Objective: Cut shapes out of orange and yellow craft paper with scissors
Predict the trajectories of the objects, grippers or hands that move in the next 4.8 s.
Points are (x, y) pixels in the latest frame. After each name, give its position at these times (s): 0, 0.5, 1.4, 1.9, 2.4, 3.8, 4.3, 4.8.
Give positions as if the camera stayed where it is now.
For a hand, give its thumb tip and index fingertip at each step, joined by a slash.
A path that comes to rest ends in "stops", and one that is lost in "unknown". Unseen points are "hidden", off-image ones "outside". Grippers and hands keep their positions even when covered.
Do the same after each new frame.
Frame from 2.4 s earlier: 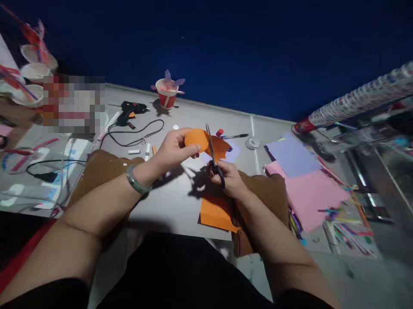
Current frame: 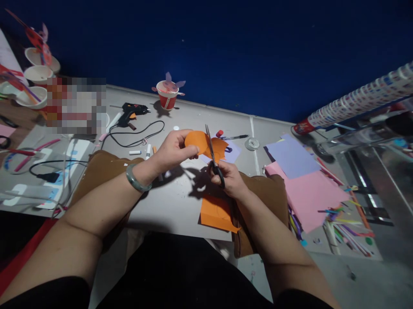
black-handled scissors: (213, 159) (213, 159) (218, 155) (213, 155) (223, 149) (241, 146) (246, 148) (244, 149)
irregular orange paper scrap: (217, 149) (215, 149) (190, 154) (190, 154) (190, 151) (217, 156) stops
orange paper circle: (196, 142) (196, 141) (178, 181) (173, 180) stops
left hand: (199, 149)/(200, 148) (197, 147)/(198, 144) (171, 179)/(168, 176) (176, 156)/(175, 152) (180, 153)/(182, 153) (203, 159)/(202, 162) (212, 159)/(204, 156) (211, 150)/(206, 145)
right hand: (206, 177)/(214, 177) (207, 177)/(214, 176) (207, 162)/(219, 169) (204, 163)/(214, 170) (213, 155)/(216, 166) (218, 155)/(228, 154) (221, 153)/(230, 154) (218, 155)/(227, 155)

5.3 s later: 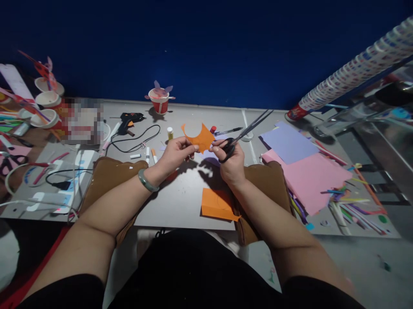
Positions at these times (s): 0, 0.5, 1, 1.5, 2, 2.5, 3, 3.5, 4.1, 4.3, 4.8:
black-handled scissors: (237, 139) (242, 136) (205, 154) stops
irregular orange paper scrap: (203, 140) (189, 125) (188, 124) (194, 128) stops
left hand: (198, 146)/(192, 149) (191, 131)/(184, 133) (190, 131)/(180, 132) (196, 138)/(184, 138) (198, 141)/(186, 140) (198, 141)/(186, 141) (198, 141)/(185, 141) (198, 141)/(185, 140) (197, 140)/(185, 139) stops
right hand: (213, 146)/(220, 148) (237, 136)/(225, 148) (197, 167)/(197, 160) (198, 171)/(198, 167) (199, 170)/(199, 168) (199, 169)/(200, 167) (200, 168)/(201, 167) (200, 168)/(202, 167) stops

